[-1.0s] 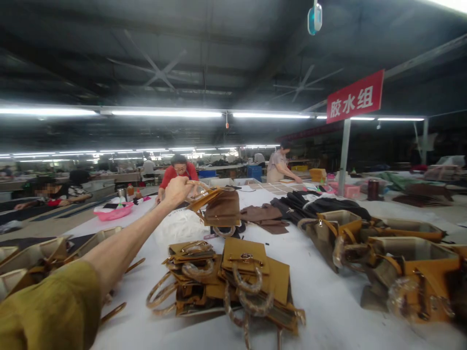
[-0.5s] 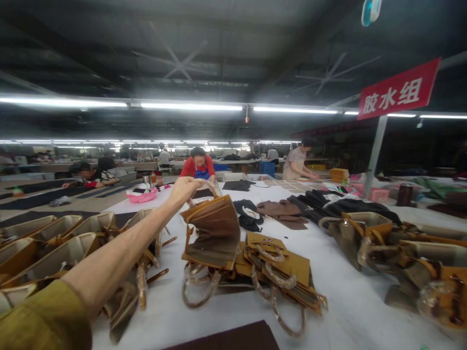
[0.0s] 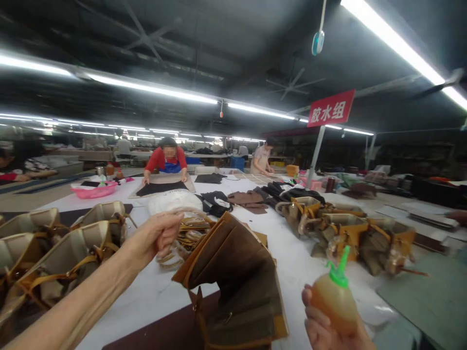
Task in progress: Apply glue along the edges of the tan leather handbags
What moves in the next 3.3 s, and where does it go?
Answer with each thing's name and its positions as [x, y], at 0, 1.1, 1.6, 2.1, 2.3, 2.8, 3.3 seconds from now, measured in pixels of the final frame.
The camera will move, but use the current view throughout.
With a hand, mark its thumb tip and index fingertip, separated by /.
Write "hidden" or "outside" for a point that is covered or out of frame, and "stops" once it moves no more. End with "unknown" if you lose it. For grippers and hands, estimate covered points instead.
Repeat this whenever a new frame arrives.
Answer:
tan leather handbag with brown lining: [235, 279] [183, 303] [185, 318] [184, 318] [187, 319] [173, 319] [179, 317]
glue squeeze bottle with green nozzle: [335, 300] [254, 265] [244, 246] [229, 241] [238, 246] [243, 248] [245, 249]
left hand: [185, 217]/[172, 228] [118, 320]/[117, 337] [112, 343]/[133, 320] [110, 347]/outside [109, 340]/[101, 348] [206, 337]/[208, 301] [215, 319]/[218, 303]
right hand: [340, 296]/[315, 287] [253, 262]/[236, 259] [253, 239]/[234, 241] [238, 233]/[223, 237] [244, 237]/[229, 239] [248, 241]/[235, 239] [250, 242]/[238, 240]

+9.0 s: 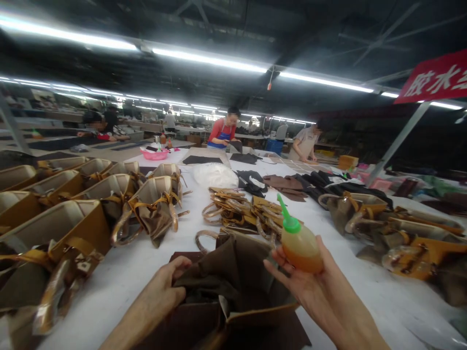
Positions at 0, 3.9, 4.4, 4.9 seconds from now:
tan leather handbag with brown lining: [241, 287] [220, 307] [223, 316] [219, 324]
glue squeeze bottle with green nozzle: [301, 247] hidden hidden [395, 334]
left hand: [181, 294]/[195, 272] [235, 266]/[239, 262] [240, 272]/[243, 268] [238, 276]/[242, 273]

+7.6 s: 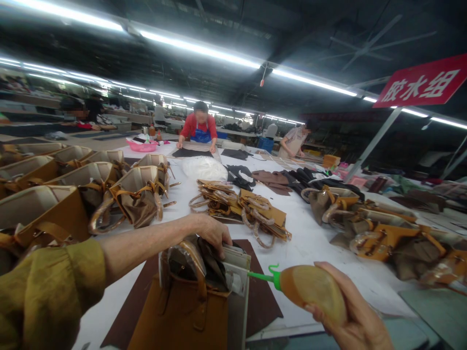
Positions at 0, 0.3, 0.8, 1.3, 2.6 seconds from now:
tan leather handbag with brown lining: [194, 301] [194, 303] [193, 308] [193, 311] [195, 326]
glue squeeze bottle with green nozzle: [309, 290] [308, 277] [307, 282] [306, 285] [304, 298]
right hand: [309, 297]/[318, 269] [310, 282]/[319, 259] [308, 283]/[315, 263] [308, 288]/[315, 268] [304, 303]/[310, 279]

